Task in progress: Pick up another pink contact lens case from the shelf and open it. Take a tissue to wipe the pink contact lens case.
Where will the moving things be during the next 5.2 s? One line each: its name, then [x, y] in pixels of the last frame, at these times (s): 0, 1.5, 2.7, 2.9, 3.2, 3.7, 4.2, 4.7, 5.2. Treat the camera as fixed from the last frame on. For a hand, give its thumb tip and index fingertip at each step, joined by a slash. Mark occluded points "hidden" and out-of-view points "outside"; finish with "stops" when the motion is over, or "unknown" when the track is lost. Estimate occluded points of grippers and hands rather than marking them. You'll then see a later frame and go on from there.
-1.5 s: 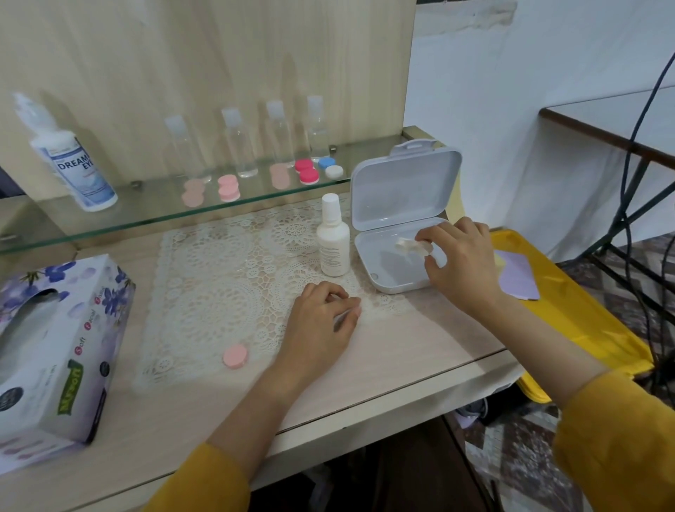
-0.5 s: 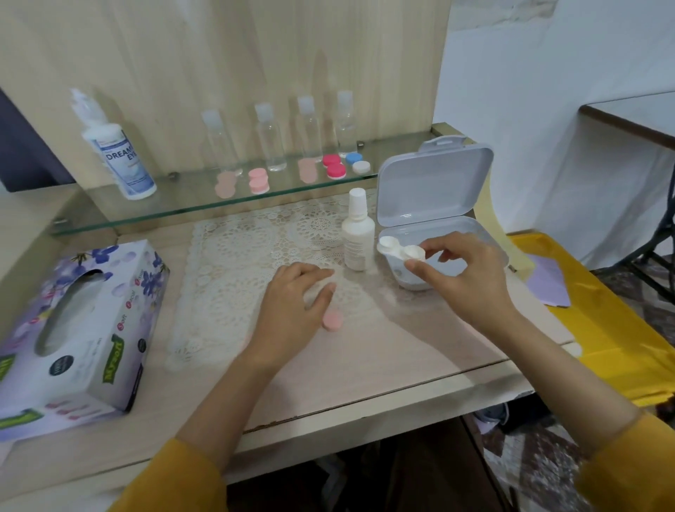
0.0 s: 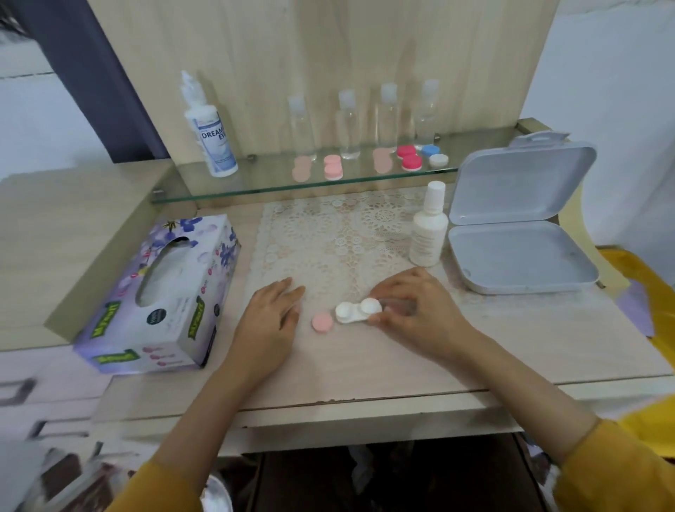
white contact lens case base: [358, 310] [344, 315] [344, 315] [344, 315] [344, 315] [344, 315] [344, 315] [344, 315] [354, 315]
white tissue: hidden [181, 264] [160, 255] [172, 246] [236, 265] [303, 288] [313, 283] [303, 297] [319, 318]
left hand: [294, 303]/[301, 281] [174, 264]/[189, 249] [141, 220]/[159, 212] [153, 205]/[174, 205] [228, 221]/[247, 219] [289, 265]/[297, 267] [315, 273]/[314, 264] [311, 280]/[310, 281] [333, 309]/[335, 298]
right hand: [366, 316]/[363, 301] [241, 303]/[244, 284] [246, 303]/[246, 278] [236, 265]/[244, 239] [252, 241]/[256, 235] [299, 279]/[308, 286] [331, 286]/[318, 281] [355, 304]/[346, 279] [366, 314]/[356, 303]

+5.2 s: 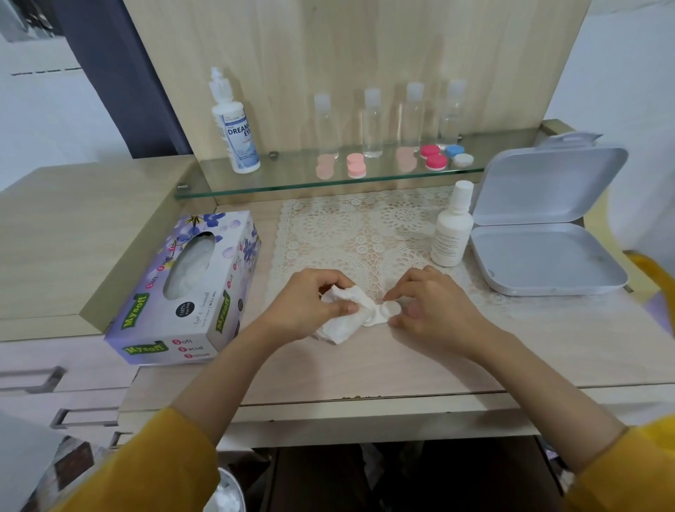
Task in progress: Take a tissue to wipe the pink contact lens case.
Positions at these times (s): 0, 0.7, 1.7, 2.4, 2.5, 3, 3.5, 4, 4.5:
white contact lens case base: [381, 312] [385, 309] [386, 306] [385, 307] [383, 307] [382, 307] [383, 307] [384, 299] [390, 295]
white tissue: [344, 315] [360, 313] [359, 307] [358, 309] [357, 310] [356, 309] [356, 307] [347, 303] [369, 304]
left hand: [358, 306]/[361, 296] [370, 305]/[367, 304] [370, 313]/[374, 307] [365, 313]/[372, 309] [365, 314]/[371, 307] [363, 313]/[369, 308] [361, 312]/[366, 307] [364, 296]/[361, 289] [370, 289]/[374, 288]
right hand: [390, 312]/[380, 301] [391, 319]/[381, 304] [396, 313]/[389, 306] [396, 316]/[389, 306] [395, 317]/[388, 305] [394, 317]/[390, 308] [394, 315]/[390, 309] [393, 305]/[385, 294] [389, 303]/[384, 283]

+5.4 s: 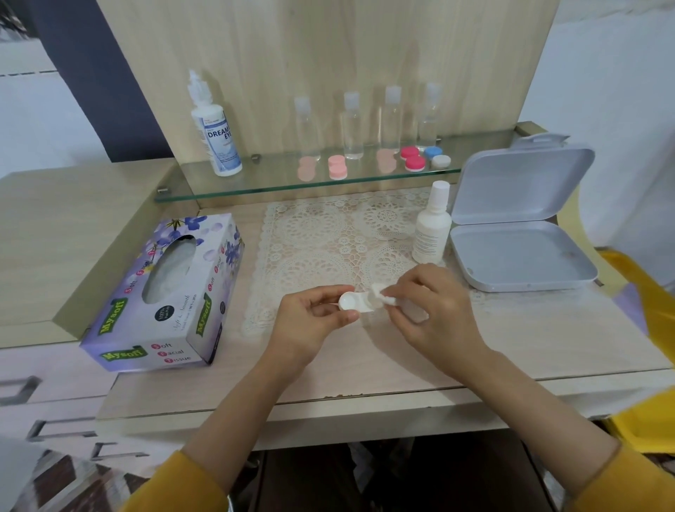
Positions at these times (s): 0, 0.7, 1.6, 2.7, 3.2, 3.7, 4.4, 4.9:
white contact lens case base: [361, 301] [363, 310] [360, 310] [356, 297] [362, 290] [374, 281] [382, 289] [382, 299]
white tissue: [397, 302] [382, 317] [384, 313] [410, 315] [377, 333] [383, 321] [355, 319] [357, 330]
left hand: [358, 315]/[358, 286] [361, 321]/[363, 298] [359, 321]/[360, 299] [353, 308]/[351, 287] [353, 296]/[348, 275] [372, 302]/[359, 281] [355, 296]/[355, 291] [365, 308]/[361, 292]
right hand: [391, 292]/[388, 289] [382, 315]/[379, 312] [380, 313]/[376, 307] [396, 298]/[397, 297] [365, 315]/[358, 314] [379, 296]/[371, 286] [388, 296]/[384, 271] [386, 303]/[381, 293]

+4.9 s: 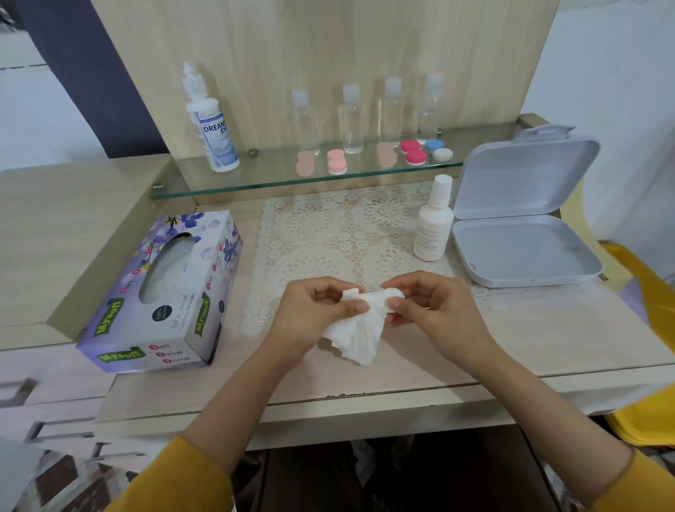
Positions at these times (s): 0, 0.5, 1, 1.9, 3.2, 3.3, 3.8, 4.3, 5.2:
white contact lens case base: [384, 297] [384, 298] [385, 299] [380, 297] [371, 290] [359, 287] [360, 290] [366, 294] [366, 298]
white tissue: [359, 328] [353, 326] [356, 331] [361, 334] [357, 328] [365, 324] [429, 301] [402, 319] [400, 319]
left hand: [367, 306]/[363, 289] [363, 301]/[354, 284] [366, 307]/[361, 298] [376, 309]/[359, 298] [369, 294]/[367, 282] [358, 286]/[360, 278] [349, 286]/[357, 275] [355, 288]/[362, 278] [357, 295]/[364, 284]
right hand: [388, 300]/[383, 291] [385, 301]/[382, 289] [385, 302]/[382, 291] [382, 301]/[379, 289] [367, 312]/[378, 267] [374, 309]/[380, 269] [438, 278]/[426, 296] [394, 290]/[397, 303] [384, 299]/[396, 287]

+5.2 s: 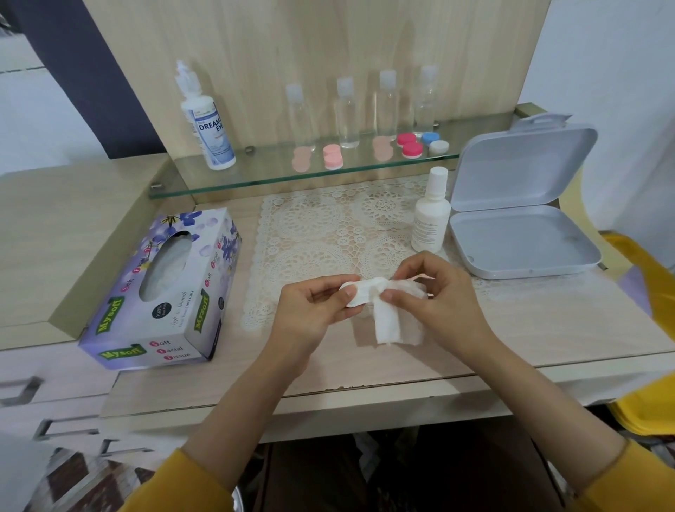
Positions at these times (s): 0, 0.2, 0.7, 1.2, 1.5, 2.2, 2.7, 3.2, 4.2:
white contact lens case base: [363, 291] [365, 294] [364, 296] [366, 295] [363, 296] [376, 294] [362, 288] hidden hidden
white tissue: [397, 311] [395, 323] [400, 326] [394, 326] [396, 321] [407, 327] [411, 313] [384, 317] outside
left hand: [354, 288]/[361, 278] [357, 290]/[364, 282] [356, 292]/[365, 282] [360, 290]/[367, 281] [363, 290]/[370, 282] [366, 295]/[374, 297] [364, 301]/[362, 283] [351, 295]/[350, 283] outside
right hand: [380, 293]/[392, 280] [375, 299]/[373, 284] [377, 301]/[373, 287] [371, 306]/[376, 289] [380, 285]/[384, 290] [386, 302]/[380, 274] [399, 286]/[403, 288] [381, 289]/[378, 289] [141, 507]/[149, 509]

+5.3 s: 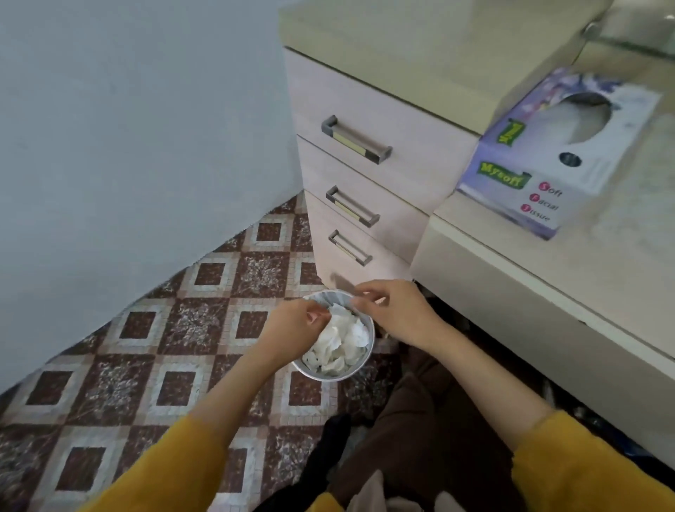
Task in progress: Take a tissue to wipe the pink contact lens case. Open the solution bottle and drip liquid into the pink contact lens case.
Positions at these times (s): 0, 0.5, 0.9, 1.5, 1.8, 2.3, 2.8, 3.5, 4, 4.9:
left hand: [330, 309]/[330, 309] [525, 260]/[522, 259] outside outside outside outside outside outside outside outside
right hand: [346, 298]/[350, 285] [567, 294]/[551, 273] outside outside outside outside outside outside outside outside

